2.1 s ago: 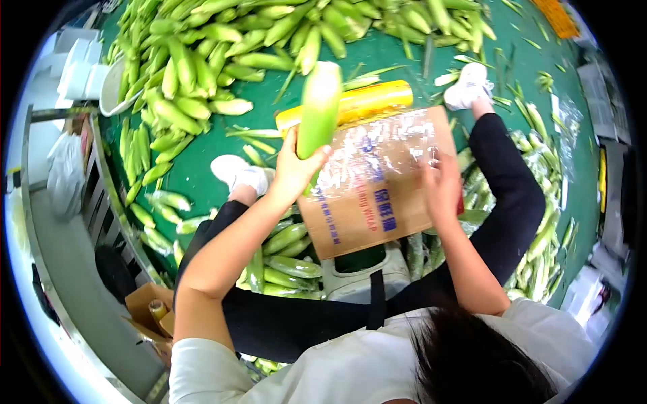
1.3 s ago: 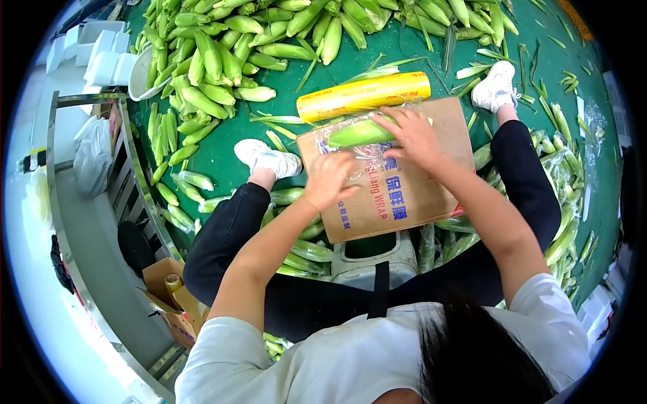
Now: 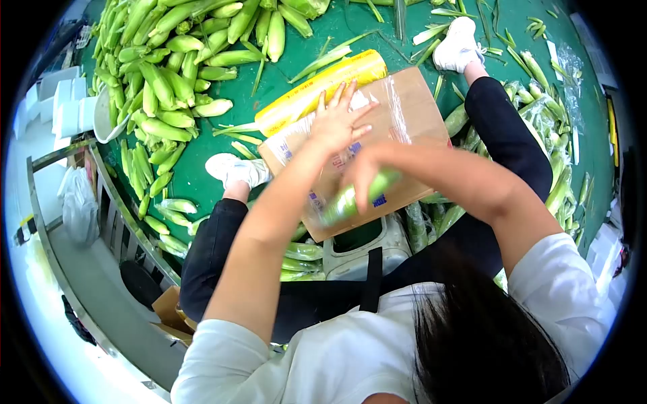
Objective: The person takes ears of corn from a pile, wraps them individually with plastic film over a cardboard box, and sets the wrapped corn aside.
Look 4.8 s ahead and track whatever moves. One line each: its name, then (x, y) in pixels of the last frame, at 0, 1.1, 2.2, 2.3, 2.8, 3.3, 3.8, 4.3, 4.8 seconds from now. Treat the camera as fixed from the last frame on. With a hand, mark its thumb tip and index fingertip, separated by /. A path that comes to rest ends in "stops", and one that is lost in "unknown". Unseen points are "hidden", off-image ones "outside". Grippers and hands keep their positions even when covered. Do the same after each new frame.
green ear of corn: (359, 197) (267, 221) hidden hidden hidden hidden hidden hidden hidden
green ear of corn: (235, 59) (235, 59) (345, 120) (346, 118) (328, 130) (355, 163) (335, 124) (389, 284) (352, 198)
left hand: (369, 128)/(377, 104) (247, 236)/(243, 222) (316, 148)/(302, 116) (325, 148)/(318, 113) (311, 184)/(306, 172) (305, 176)/(302, 177) (300, 76)/(297, 60) (372, 140)/(380, 118) (264, 218)/(270, 205)
right hand: (367, 211)/(343, 197) (299, 232)/(265, 203) (410, 131)/(423, 123) (402, 146)/(410, 143) (345, 143)/(315, 121) (364, 176)/(343, 160) (323, 149)/(311, 127) (392, 314)/(375, 290) (286, 245)/(285, 233)

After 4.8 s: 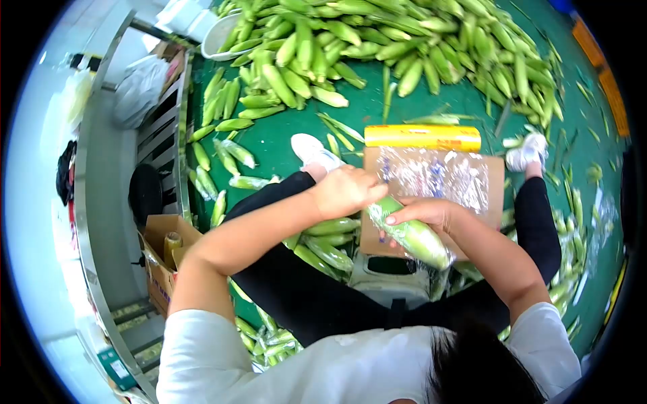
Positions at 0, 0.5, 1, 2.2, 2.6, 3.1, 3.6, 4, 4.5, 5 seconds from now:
pale ear of corn: (330, 97) (330, 97) (364, 132) (412, 205) (409, 179) (386, 282) (415, 245) (240, 191) hidden hidden
green ear of corn: hidden hidden hidden (350, 97) (350, 97) (350, 97) (350, 97) (350, 97) (357, 146) (426, 167)
left hand: (364, 197)/(379, 189) (231, 241)/(226, 236) (379, 124)/(374, 121) (387, 200)/(388, 196) (418, 103)/(421, 79) (446, 182)/(462, 176) (393, 228)/(420, 217) (230, 203)/(226, 185) (347, 126)/(373, 102) (419, 173)/(432, 149)
right hand: (385, 222)/(377, 217) (334, 105)/(337, 88) (406, 163)/(426, 146) (431, 215)/(425, 192) (426, 147)/(432, 141) (409, 294)/(384, 270) (412, 238)/(398, 240) (356, 108)/(362, 98) (374, 148)/(374, 118) (484, 185)/(483, 187)

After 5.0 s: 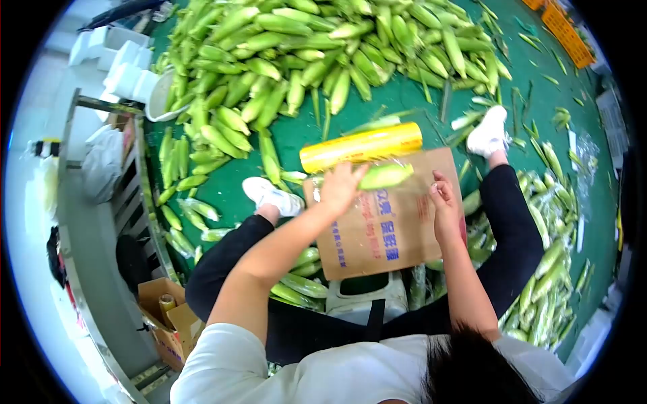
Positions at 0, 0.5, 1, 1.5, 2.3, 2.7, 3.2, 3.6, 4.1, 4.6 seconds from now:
green ear of corn: (376, 177) (360, 169) (371, 214) (368, 212) (335, 229) (213, 274) hidden hidden hidden hidden
slender green ear of corn: (269, 155) (269, 155) (269, 155) (269, 155) (269, 155) (269, 155) (320, 211) (376, 175) (355, 174) (381, 234)
left hand: (360, 192)/(366, 165) (337, 199)/(337, 190) (352, 196)/(355, 195) (386, 180)/(395, 167) (269, 226)/(275, 213) (208, 298)/(206, 295) (287, 202)/(298, 176) (355, 191)/(360, 164) (336, 209)/(331, 198) (346, 234)/(346, 230)
right hand: (428, 187)/(428, 188) (377, 190)/(364, 159) (378, 202)/(375, 184) (372, 224)/(358, 200) (299, 251)/(292, 233) (264, 160)/(280, 144) (319, 199)/(323, 183) (433, 185)/(430, 185) (369, 184)/(354, 160) (388, 243)/(372, 225)

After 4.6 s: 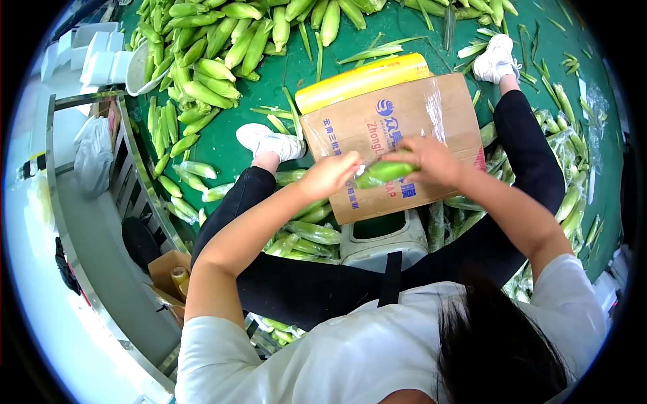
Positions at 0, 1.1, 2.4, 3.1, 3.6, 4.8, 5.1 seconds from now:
slender green ear of corn: (392, 170) (410, 275) (289, 175) hidden hidden hidden hidden
green ear of corn: (330, 22) (330, 22) (330, 22) (308, 49) (377, 113) (371, 132) (376, 110)
left hand: (355, 170)/(355, 165) (418, 185)/(433, 167) (227, 212)/(222, 198) (210, 156)/(206, 130) (359, 135)/(367, 105) (365, 98)/(365, 80) (378, 57)/(384, 49)
right hand: (404, 178)/(384, 158) (413, 308)/(401, 275) (276, 211)/(251, 177) (312, 50)/(317, 53) (437, 131)/(445, 128) (377, 95)/(382, 78) (369, 122)/(360, 102)

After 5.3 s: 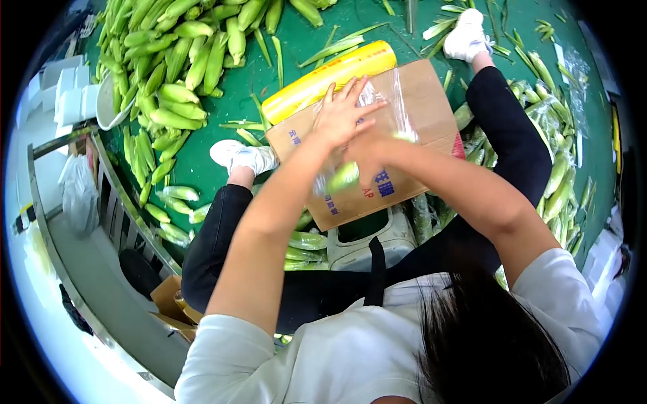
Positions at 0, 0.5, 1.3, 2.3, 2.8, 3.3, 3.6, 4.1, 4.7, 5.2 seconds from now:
green ear of corn: (364, 165) (471, 229) (267, 356) hidden hidden hidden hidden hidden hidden hidden
green ear of corn: (236, 38) (236, 38) (236, 38) (236, 38) (330, 106) (360, 102) (344, 106) (367, 154) (352, 131) (402, 257)
left hand: (374, 117)/(379, 98) (396, 229)/(411, 219) (272, 372)/(247, 371) (214, 280)/(210, 280) (283, 134)/(270, 101) (342, 128)/(341, 91) (335, 169)/(327, 150) (325, 172)/(325, 166) (348, 82)/(353, 68) (396, 169)/(403, 149)
right hand: (370, 190)/(354, 170) (500, 189)/(441, 196) (273, 327)/(279, 329) (231, 46)/(243, 41) (406, 103)/(417, 93) (367, 99)/(371, 90) (360, 120)/(337, 89) (383, 166)/(359, 143) (344, 150)/(329, 127) (412, 301)/(389, 265)

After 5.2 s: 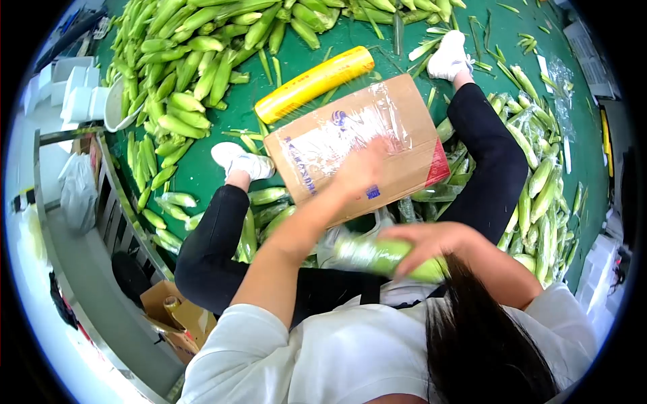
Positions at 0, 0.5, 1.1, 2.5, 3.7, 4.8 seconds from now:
green ear of corn: (389, 258) (356, 179) hidden hidden hidden hidden
long green ear of corn: (220, 79) (220, 79) (220, 79) (326, 126) (385, 221) (220, 168)
left hand: (381, 173)/(388, 155) (272, 193)/(279, 177) (227, 317)/(227, 319) (313, 166)/(308, 160) (371, 154)/(384, 137) (211, 190)/(212, 181)
right hand: (395, 277)/(373, 249) (308, 214)/(296, 200) (210, 85)/(226, 88) (357, 134)/(333, 115) (387, 251)/(376, 235) (249, 161)/(217, 152)

